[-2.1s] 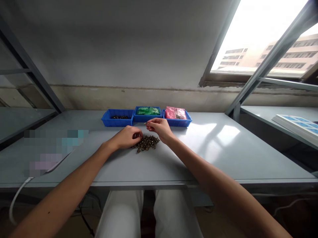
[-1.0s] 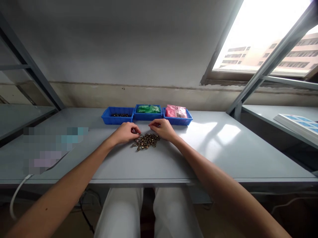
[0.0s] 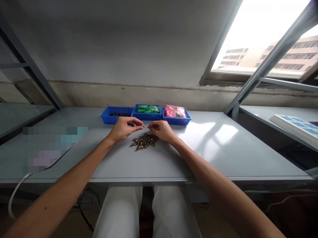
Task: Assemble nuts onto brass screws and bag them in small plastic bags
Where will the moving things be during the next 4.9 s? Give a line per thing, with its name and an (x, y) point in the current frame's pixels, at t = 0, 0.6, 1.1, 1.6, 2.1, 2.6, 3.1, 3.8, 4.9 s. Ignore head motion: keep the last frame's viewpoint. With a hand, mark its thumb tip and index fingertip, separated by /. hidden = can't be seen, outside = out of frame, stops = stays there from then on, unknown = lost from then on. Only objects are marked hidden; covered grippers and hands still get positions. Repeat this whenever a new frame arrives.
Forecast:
brass screw: (143, 126) (132, 116) hidden hidden hidden hidden hidden hidden hidden
brass screw: hidden hidden hidden (156, 136) (156, 122) (155, 120) (144, 117) hidden hidden
brass screw: hidden hidden hidden hidden hidden hidden hidden (137, 136) (130, 111)
left hand: (145, 127)/(143, 125) (132, 116)/(131, 115) (129, 118)/(130, 116) (138, 140)/(139, 138) (137, 142)/(141, 137) (138, 141)/(140, 138) (138, 141)/(140, 137) (136, 138)/(137, 137) (124, 110)/(124, 109)
right hand: (152, 128)/(147, 129) (153, 128)/(149, 128) (158, 132)/(151, 131) (160, 138)/(155, 136) (157, 125)/(155, 121) (157, 122)/(154, 119) (145, 120)/(143, 115) (148, 120)/(145, 122) (151, 125)/(149, 127)

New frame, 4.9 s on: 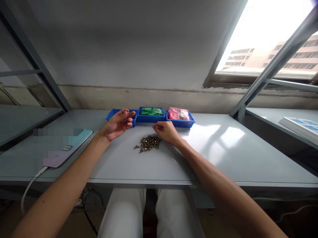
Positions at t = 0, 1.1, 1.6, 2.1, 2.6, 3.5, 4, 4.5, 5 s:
brass screw: hidden hidden hidden hidden (143, 136) (129, 111) (131, 113) (123, 107) hidden
left hand: (128, 112)/(129, 112) (124, 115)/(127, 113) (140, 137)/(145, 137) (142, 141)/(146, 139) (144, 137)/(144, 137) (129, 112)/(131, 112) (130, 114)/(132, 113) (125, 108)/(123, 107) (140, 127)/(142, 127)
right hand: (155, 128)/(153, 129) (156, 128)/(153, 129) (159, 136)/(151, 136) (160, 137)/(153, 136) (157, 137)/(152, 136) (156, 136)/(152, 136) (157, 136)/(153, 136) (158, 137)/(154, 136) (157, 132)/(156, 133)

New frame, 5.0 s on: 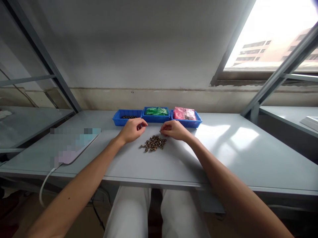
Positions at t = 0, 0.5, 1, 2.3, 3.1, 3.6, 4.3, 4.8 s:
brass screw: (160, 132) (156, 124) (155, 125) hidden hidden hidden hidden hidden
left hand: (145, 127)/(147, 127) (150, 137)/(151, 138) (152, 138)/(152, 139) (152, 133)/(151, 136) (155, 128)/(155, 128) (154, 128)/(155, 127) (146, 129)/(146, 129) (145, 140)/(146, 141)
right hand: (162, 132)/(161, 133) (157, 125)/(158, 124) (156, 126)/(157, 125) (162, 131)/(158, 131) (160, 134)/(156, 133) (160, 134)/(156, 133) (159, 135)/(156, 136) (161, 137)/(156, 138)

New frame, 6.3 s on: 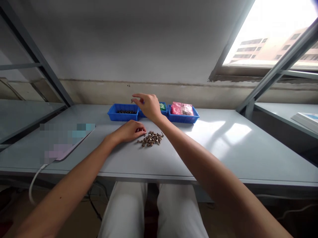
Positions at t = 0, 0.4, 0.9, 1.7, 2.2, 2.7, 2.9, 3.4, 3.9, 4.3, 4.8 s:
brass screw: hidden (144, 132) (144, 132) (147, 120) (149, 121) (130, 107) hidden hidden hidden hidden hidden
brass screw: hidden hidden hidden hidden hidden hidden hidden hidden (140, 141) (143, 128) (144, 124)
left hand: (146, 133)/(146, 135) (144, 131)/(145, 134) (144, 132)/(145, 133) (143, 121)/(146, 120) (145, 121)/(148, 119) (128, 107)/(128, 104) (121, 106)/(120, 102) (142, 136)/(143, 137) (139, 143)/(140, 141) (143, 130)/(143, 129) (144, 127)/(143, 123)
right hand: (134, 99)/(133, 97) (146, 114)/(146, 117) (156, 124)/(157, 128) (156, 124)/(161, 130) (156, 124)/(162, 130) (156, 124)/(161, 130) (157, 123)/(161, 130) (157, 128)/(155, 130) (158, 132)/(158, 134) (161, 134)/(157, 134) (162, 134)/(157, 134)

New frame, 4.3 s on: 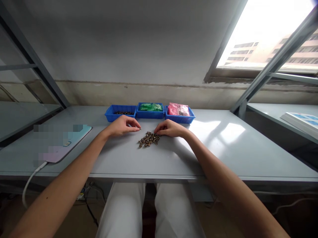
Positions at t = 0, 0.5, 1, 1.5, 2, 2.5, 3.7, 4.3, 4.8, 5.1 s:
brass screw: (140, 128) (142, 124) (141, 124) (126, 109) hidden hidden hidden hidden hidden hidden
brass screw: hidden hidden hidden hidden hidden (156, 133) (159, 115) (142, 106) hidden hidden
brass screw: hidden hidden hidden hidden hidden hidden hidden hidden (145, 124) (134, 110)
left hand: (140, 130)/(141, 129) (142, 127)/(141, 123) (141, 126)/(142, 122) (127, 108)/(127, 109) (137, 124)/(139, 123) (147, 132)/(151, 133) (142, 130)/(143, 131) (141, 132)/(142, 133) (144, 125)/(143, 125) (134, 111)/(134, 111)
right hand: (158, 133)/(154, 134) (159, 134)/(154, 134) (160, 134)/(155, 134) (160, 135)/(156, 135) (162, 133)/(156, 134) (159, 133)/(157, 134) (159, 116)/(160, 116) (142, 104)/(142, 105) (153, 126)/(151, 127) (154, 124)/(153, 125)

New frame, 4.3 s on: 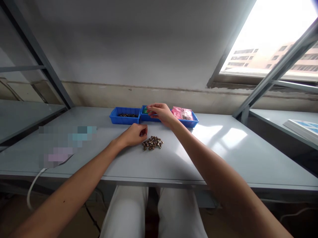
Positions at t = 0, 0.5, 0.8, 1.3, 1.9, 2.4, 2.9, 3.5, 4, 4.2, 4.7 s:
brass screw: hidden (150, 127) (140, 113) (143, 116) (137, 111) hidden hidden hidden hidden hidden hidden
brass screw: hidden hidden hidden hidden hidden hidden hidden hidden hidden (158, 132) (157, 125)
left hand: (145, 135)/(146, 136) (149, 128)/(147, 128) (140, 114)/(139, 115) (142, 118)/(142, 118) (136, 112)/(134, 112) (141, 125)/(141, 126) (146, 149)/(144, 145) (147, 143)/(146, 142) (147, 140)/(145, 140) stops
right hand: (147, 108)/(147, 108) (157, 130)/(155, 130) (158, 128)/(157, 128) (157, 129)/(156, 130) (158, 133)/(155, 132) (160, 141)/(157, 139) (162, 141)/(159, 140) (161, 139)/(156, 137) (160, 135)/(157, 137) (158, 132)/(157, 133) (158, 123)/(159, 126)

